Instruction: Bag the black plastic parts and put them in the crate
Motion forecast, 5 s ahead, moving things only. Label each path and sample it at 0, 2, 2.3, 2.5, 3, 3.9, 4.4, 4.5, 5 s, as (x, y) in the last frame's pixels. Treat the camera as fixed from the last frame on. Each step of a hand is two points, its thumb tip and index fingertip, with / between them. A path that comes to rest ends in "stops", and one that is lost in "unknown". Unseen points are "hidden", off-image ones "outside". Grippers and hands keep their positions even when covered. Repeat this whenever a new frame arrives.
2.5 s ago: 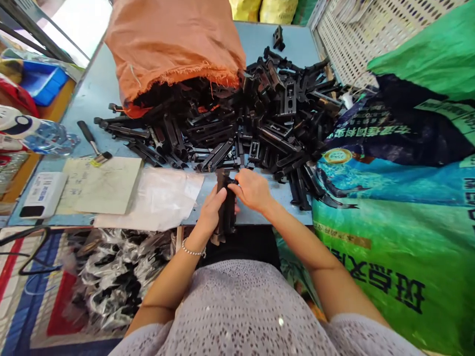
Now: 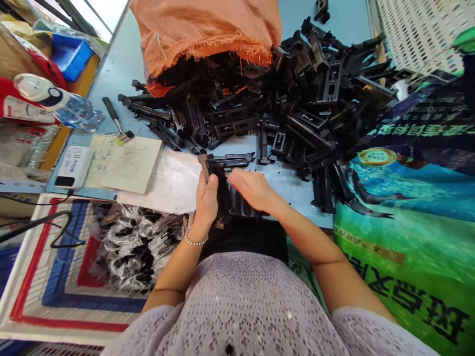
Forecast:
black plastic part: (232, 159) (211, 190) (219, 190) (218, 211) (212, 163) (192, 136) (171, 165) (156, 172) (175, 163)
black plastic part: (217, 190) (233, 191) (233, 191) (244, 197) (192, 189) stops
clear plastic bag: (175, 182) (175, 182) (175, 182) (175, 182) (175, 182) (177, 177) (155, 181) (160, 186) (157, 192)
left hand: (213, 175)/(214, 162) (211, 183)/(209, 177) (220, 179)/(223, 177) (223, 190)/(233, 201) (179, 185)/(172, 180) (190, 186)/(191, 188) (174, 186)/(172, 192) (176, 190)/(169, 196) (161, 193)/(165, 191)
right hand: (223, 183)/(230, 191) (245, 200)/(242, 189) (266, 204)/(262, 193) (251, 205)/(239, 188) (225, 171)/(223, 177) (203, 146)/(202, 155) (187, 173)/(184, 182) (178, 179)/(179, 187) (188, 175)/(186, 182)

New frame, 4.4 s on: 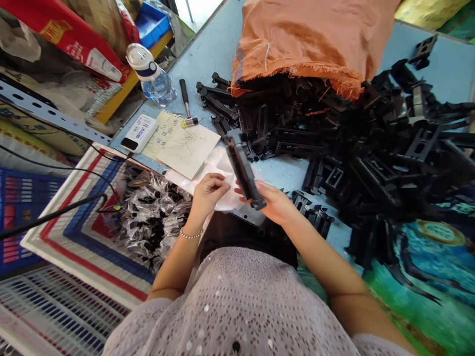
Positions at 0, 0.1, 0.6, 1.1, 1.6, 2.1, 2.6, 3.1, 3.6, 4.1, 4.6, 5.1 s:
black plastic part: (244, 170) (228, 171) (247, 168) (268, 173) (225, 195) hidden hidden hidden hidden hidden hidden hidden
black plastic part: (283, 211) (283, 211) (283, 211) (283, 211) (283, 211) (283, 211) (283, 211) (283, 211) (283, 211) (283, 211) (280, 210) (287, 221)
clear plastic bag: (225, 180) (227, 186) (226, 191) (234, 182) (231, 184) hidden hidden hidden hidden hidden hidden hidden
clear plastic bag: hidden hidden hidden hidden hidden (229, 180) (245, 173) (232, 180) (229, 180) (232, 186) (238, 183) (237, 179)
left hand: (228, 186)/(223, 189) (229, 189)/(219, 192) (217, 189)/(219, 188) (216, 192)/(222, 170) (233, 235)/(247, 219) unknown
right hand: (254, 182)/(242, 187) (242, 183)/(235, 189) (252, 183)/(243, 187) (271, 195)/(260, 200) (243, 220)/(239, 220) (280, 225)/(266, 214) (274, 203)/(269, 197) (242, 169)/(243, 172) (231, 171)/(237, 171) (236, 171)/(243, 170) (266, 221)/(267, 210) (273, 208)/(267, 187)

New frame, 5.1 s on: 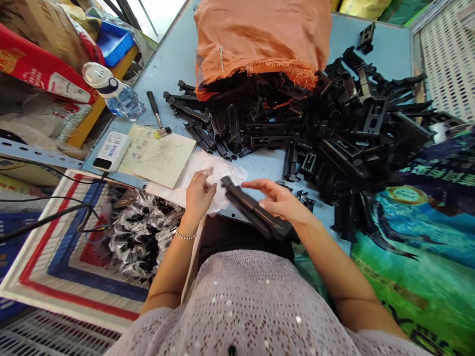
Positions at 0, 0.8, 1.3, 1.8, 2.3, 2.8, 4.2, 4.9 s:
black plastic part: (254, 210) (238, 203) (217, 191) hidden hidden hidden hidden hidden
black plastic part: (276, 200) (276, 200) (276, 200) (274, 206) (254, 202) (200, 174) hidden hidden
black plastic part: (292, 210) (292, 210) (292, 210) hidden hidden hidden (285, 214) (226, 175)
clear plastic bag: hidden hidden hidden (212, 183) (217, 182) (206, 189) (106, 250) hidden
left hand: (215, 185)/(214, 171) (208, 192)/(208, 166) (226, 219)/(234, 204) (143, 230)/(130, 240) (209, 183)/(210, 184) (184, 183)/(191, 180) (138, 238)/(134, 241) (197, 179)/(190, 180)
right hand: (253, 202)/(246, 182) (244, 201)/(233, 178) (229, 202)/(228, 199) (284, 197)/(267, 194) (259, 208)/(259, 197) (199, 174)/(203, 175) (291, 211)/(295, 205) (232, 187)/(227, 184)

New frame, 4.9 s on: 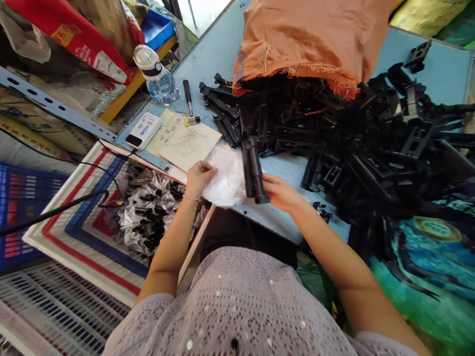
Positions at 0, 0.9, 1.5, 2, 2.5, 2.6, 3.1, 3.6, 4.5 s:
black plastic part: (254, 170) (226, 188) (170, 223) hidden hidden hidden hidden hidden hidden
black plastic part: (323, 223) (323, 223) (323, 223) (315, 227) (213, 165) (222, 163) (230, 171) (235, 180) hidden
clear plastic bag: (225, 178) (224, 181) (169, 225) hidden hidden hidden hidden hidden hidden
left hand: (218, 170)/(211, 170) (231, 217)/(235, 199) (174, 220)/(174, 212) (181, 177)/(178, 175) (215, 180)/(203, 177) (211, 181)/(202, 178) (201, 180)/(203, 178) (218, 201)/(229, 182) (142, 184)/(142, 183)
right hand: (253, 183)/(248, 180) (234, 198)/(231, 195) (292, 222)/(290, 222) (315, 238)/(321, 240) (221, 179)/(217, 177) (222, 176)/(219, 176) (230, 181)/(228, 182) unknown

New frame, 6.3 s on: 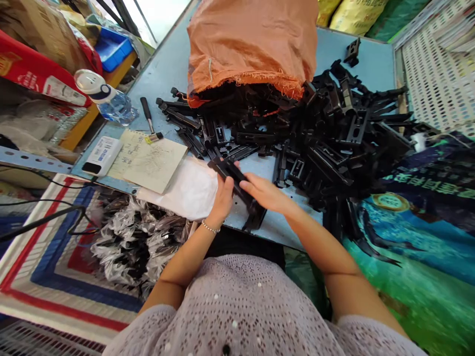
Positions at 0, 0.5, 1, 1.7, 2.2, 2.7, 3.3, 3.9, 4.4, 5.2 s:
black plastic part: (233, 181) (226, 193) (256, 224) (256, 224) (256, 224) (256, 224) (256, 224) (256, 224) hidden hidden
black plastic part: (256, 136) (256, 136) (243, 135) (219, 190) (242, 213) stops
black plastic part: hidden hidden hidden (244, 153) (239, 154) (238, 177) (236, 205) (235, 203) stops
black plastic part: hidden hidden hidden hidden hidden hidden (237, 144) (233, 186) (222, 197) (228, 176)
left hand: (232, 180)/(230, 164) (225, 176)/(229, 172) (249, 192)/(246, 182) (215, 170)/(222, 169) (242, 191)/(232, 178) unknown
right hand: (243, 177)/(242, 178) (235, 209)/(241, 213) (247, 145)/(250, 136) (227, 208)/(234, 207) (234, 161)/(232, 158) (231, 184)/(237, 192) (239, 143)/(234, 143) (240, 163)/(240, 172) (246, 200)/(248, 200) (230, 211)/(230, 194)

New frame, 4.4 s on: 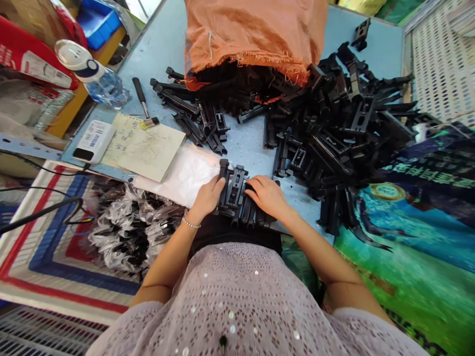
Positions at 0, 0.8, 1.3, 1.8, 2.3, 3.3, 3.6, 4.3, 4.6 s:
black plastic part: (235, 190) (235, 190) (235, 190) (235, 190) (235, 190) (242, 177) (186, 168) (197, 178) (169, 181)
black plastic part: (222, 185) (229, 163) (214, 160) (196, 155) (184, 181) hidden hidden hidden hidden
clear plastic bag: (190, 175) (190, 175) (190, 178) (179, 180) (165, 178) hidden hidden hidden hidden
clear plastic bag: hidden hidden hidden hidden hidden (205, 179) (193, 181) (189, 178) (174, 175)
left hand: (226, 178)/(228, 179) (212, 182)/(211, 174) (190, 179)/(185, 180) (164, 180)/(172, 169) (195, 206)/(201, 184) (192, 178)/(190, 181) (182, 176)/(177, 176) (184, 192)/(187, 170) (192, 213)/(193, 194)
right hand: (247, 188)/(248, 188) (231, 198)/(231, 181) (225, 188)/(219, 177) (206, 184)/(202, 175) (195, 199)/(198, 196) (246, 183)/(252, 170) (202, 179)/(194, 172) (206, 177)/(202, 168) (195, 201)/(187, 193)

